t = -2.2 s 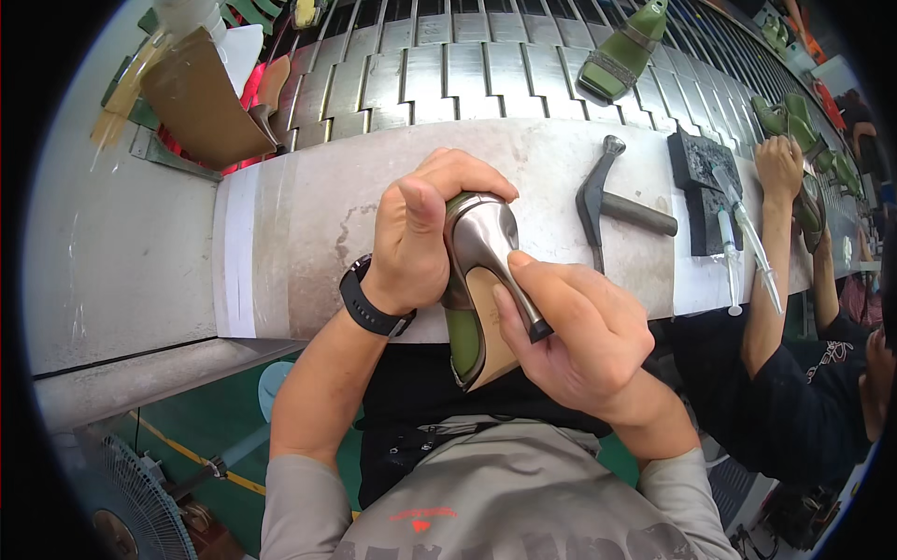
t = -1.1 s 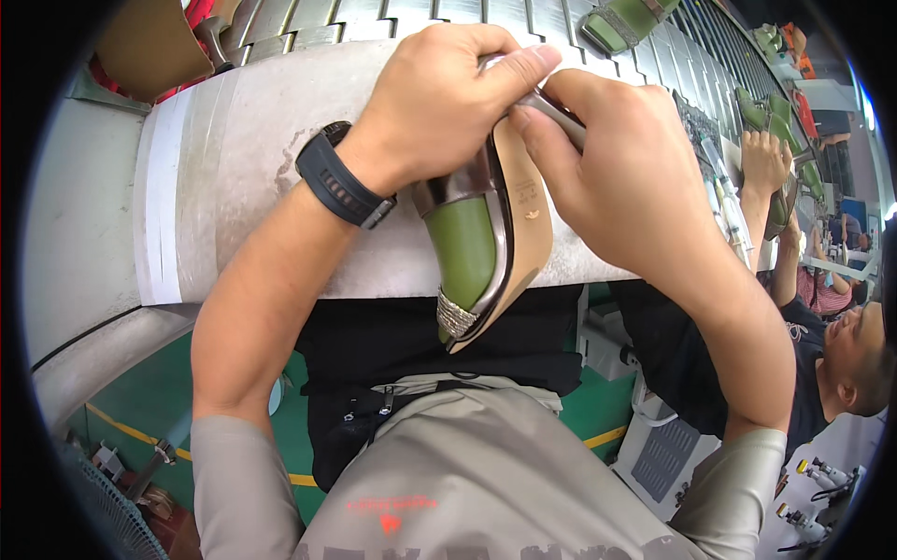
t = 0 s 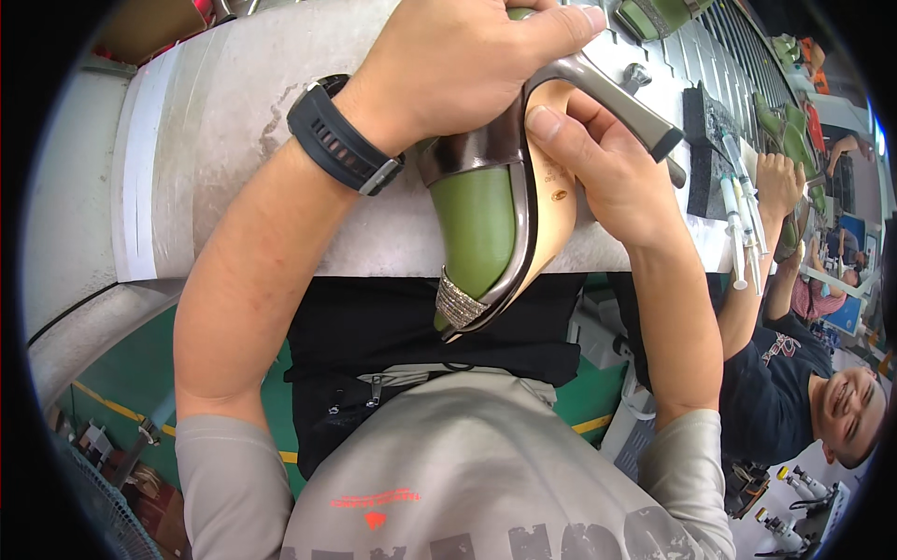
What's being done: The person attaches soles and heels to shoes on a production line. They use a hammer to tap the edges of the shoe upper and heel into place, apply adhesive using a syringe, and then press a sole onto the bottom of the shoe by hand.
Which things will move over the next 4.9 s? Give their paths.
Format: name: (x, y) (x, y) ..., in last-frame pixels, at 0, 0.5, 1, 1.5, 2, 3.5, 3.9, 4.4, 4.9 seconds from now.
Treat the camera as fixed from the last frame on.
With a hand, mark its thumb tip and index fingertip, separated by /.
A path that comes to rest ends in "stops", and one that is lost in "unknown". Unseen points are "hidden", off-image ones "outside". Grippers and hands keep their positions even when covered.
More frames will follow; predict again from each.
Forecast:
high-heeled sandal on green last: (493, 189) (501, 189) (503, 185) (502, 187) (394, 191) (427, 163) (428, 154) (437, 153) (439, 140)
left hand: (608, 18)/(573, 42) (590, 20)/(564, 40) (586, 27)/(558, 32) (587, 35)/(551, 43) (373, 248)/(296, 123) (428, 255)/(425, 126) (412, 261)/(432, 134) (425, 252)/(433, 146) (427, 225)/(412, 120)
right hand: (520, 114)/(512, 108) (534, 140)/(515, 107) (539, 189)/(531, 104) (538, 156)/(542, 84) (423, 205)/(439, 88) (449, 199)/(446, 91) (443, 221)/(443, 98) (449, 222)/(452, 114) (458, 190)/(450, 100)

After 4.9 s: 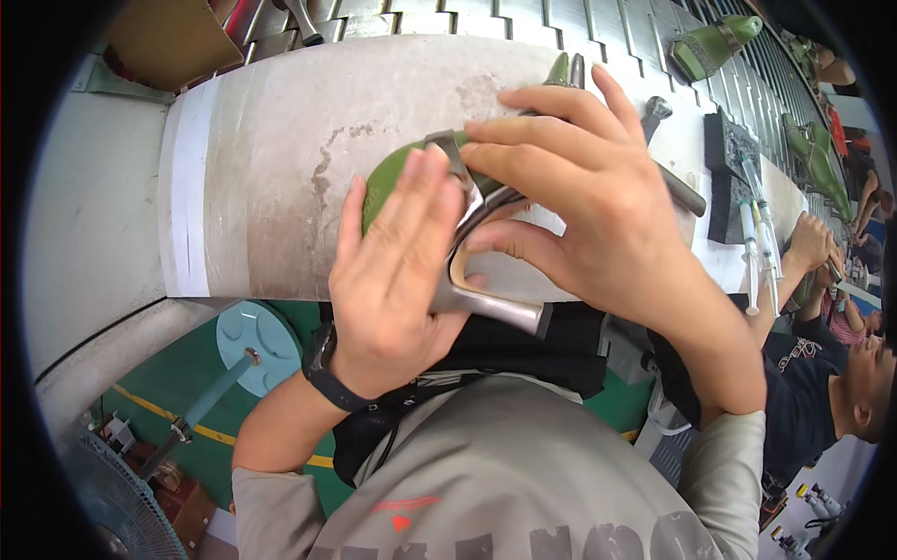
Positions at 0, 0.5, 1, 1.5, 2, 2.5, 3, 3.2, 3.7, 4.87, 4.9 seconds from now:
high-heeled sandal on green last: (476, 189) (480, 189) (513, 173) (524, 196) (527, 190) (525, 197) (530, 199) (523, 201) (503, 203) stops
black cobbler's hammer: (662, 161) (662, 161) (662, 161) (691, 243) (726, 187) (717, 134) (655, 297) (568, 352) (556, 351) (581, 348) (587, 339)
left hand: (466, 261)/(453, 174) (471, 255)/(463, 182) (517, 219)/(501, 90) (521, 233)/(554, 89) (519, 235)/(557, 90) (515, 240)/(555, 93) (525, 237)/(567, 85) (509, 246)/(551, 95) (495, 208)/(500, 137) (495, 185)/(500, 133) (493, 186)/(497, 133)
right hand: (494, 234)/(486, 156) (501, 259)/(493, 168) (661, 201)/(677, 150) (619, 215)/(631, 177) (647, 211)/(637, 176) (650, 127)/(624, 112) (586, 295)/(613, 244) (494, 325)/(535, 282) (501, 342)/(530, 295) (526, 314)/(557, 265) (532, 313)/(563, 259)

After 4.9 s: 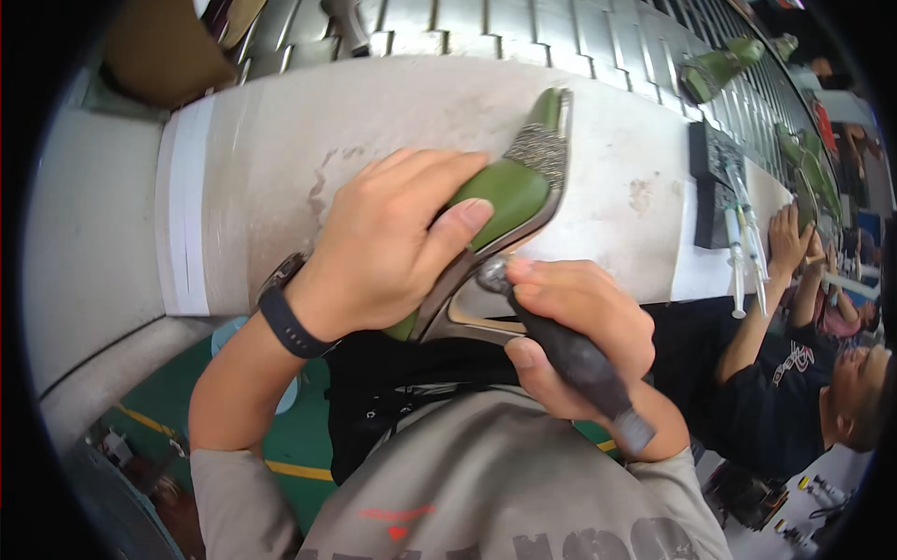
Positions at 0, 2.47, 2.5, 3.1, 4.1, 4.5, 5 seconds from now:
high-heeled sandal on green last: (488, 217) (400, 212) (402, 212) (403, 217) (423, 214) (436, 217) (436, 233)
black cobbler's hammer: (568, 350) (608, 320) (607, 315) (610, 332) (597, 346) (610, 199) (523, 116)
left hand: (475, 206)/(479, 153) (497, 315)/(456, 272) (498, 317)/(458, 272) (492, 311)/(471, 280) (478, 316)/(484, 291) (494, 333)/(502, 306) (502, 341)/(513, 323)
right hand: (517, 326)/(544, 275) (573, 316)/(553, 284) (576, 311)/(553, 281) (550, 344)/(546, 291) (541, 359)/(558, 307) (574, 234)/(561, 217) (498, 147)/(492, 131)

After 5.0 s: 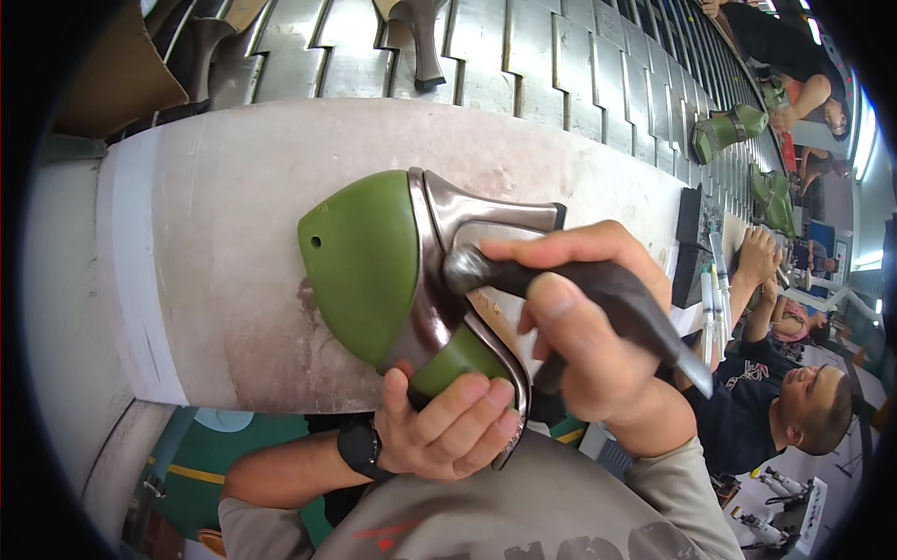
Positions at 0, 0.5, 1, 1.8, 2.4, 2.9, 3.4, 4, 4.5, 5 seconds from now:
high-heeled sandal on green last: (425, 311) (430, 306) (429, 302) (421, 290) (459, 293) (503, 414) (528, 386) (677, 87) (696, 102) (696, 102)
black cobbler's hammer: (589, 291) (588, 272) (608, 260) (626, 411) (629, 277) (643, 271) stops
tan sole with metallic heel: (418, 25) (418, 25) (418, 25) (418, 25) (418, 25) (418, 25) (418, 25) outside (710, 127) (663, 112)
left hand: (496, 419)/(510, 410) (432, 344)/(421, 227) (425, 322)/(412, 219) (451, 323)/(495, 301) (494, 342)/(559, 298) (522, 508)/(602, 381) (523, 449)/(575, 335) (467, 35)/(468, 26) outside outside
right hand: (534, 284)/(524, 252) (609, 225)/(564, 228) (545, 220)/(526, 249) (641, 395)/(609, 392) (632, 294)/(645, 258) (514, 456)/(555, 482) (553, 473)/(626, 443) (690, 123)/(756, 127) (660, 166)/(636, 157) (635, 168)/(614, 166)

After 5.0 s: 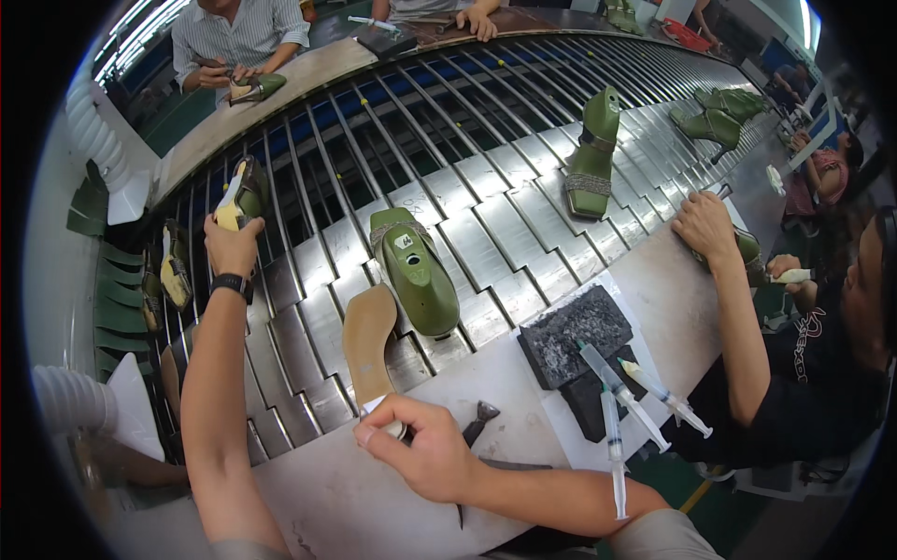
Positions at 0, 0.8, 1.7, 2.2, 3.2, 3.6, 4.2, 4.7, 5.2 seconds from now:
tan sole with metallic heel: (370, 353) (392, 391) (393, 426) (402, 419) outside outside outside outside outside
strappy sandal upper on green last: (242, 196) (315, 547) outside outside outside outside outside outside outside
left hand: (257, 217)/(213, 209) outside (194, 541)/(204, 505) (184, 554)/(204, 525) unknown
right hand: (361, 429)/(362, 427) (398, 498)/(398, 453) (382, 516)/(388, 527) (416, 515)/(423, 505) outside outside outside outside outside

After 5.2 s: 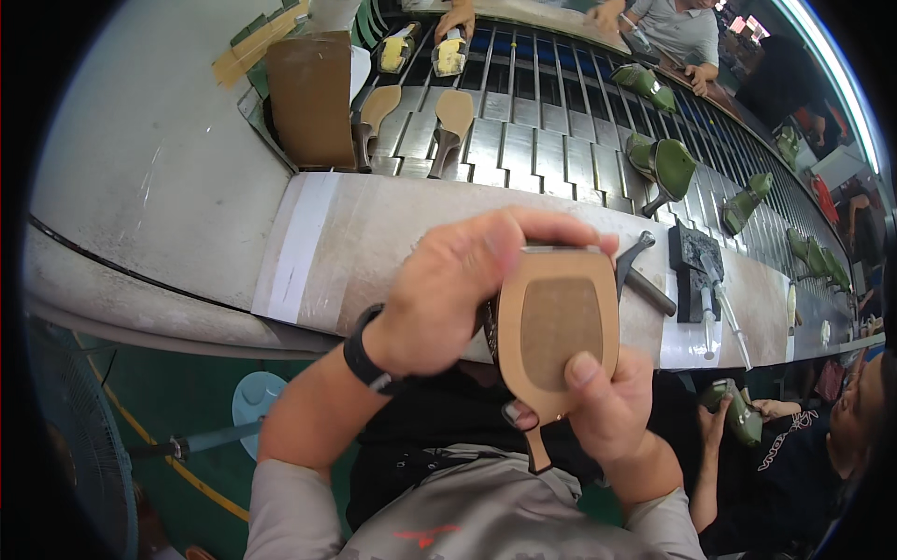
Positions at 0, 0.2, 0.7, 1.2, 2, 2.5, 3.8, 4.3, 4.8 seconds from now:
tan sole with metallic heel: (558, 336) (581, 287) (590, 271) (507, 387) (411, 350) (396, 325) (488, 328) (461, 329) (459, 325)
strappy sandal upper on green last: (502, 322) (523, 299) (534, 280) (488, 330) (448, 302) (438, 292) (459, 313) (442, 312) (440, 309)
left hand: (503, 208)/(581, 227) (518, 166)/(584, 173) (569, 249)/(587, 166) (455, 335)/(487, 313) (416, 290)/(391, 247) (365, 249)/(356, 232) (438, 223)/(493, 259) (393, 236)/(478, 264) (394, 229)/(478, 256)
right hand: (574, 350)/(528, 369) (612, 284)/(558, 304) (619, 261)/(566, 280) (511, 410)/(504, 425) (436, 386)/(450, 377) (448, 346)/(471, 349) (492, 336)/(502, 262) (469, 336)/(469, 301) (464, 320)/(464, 288)

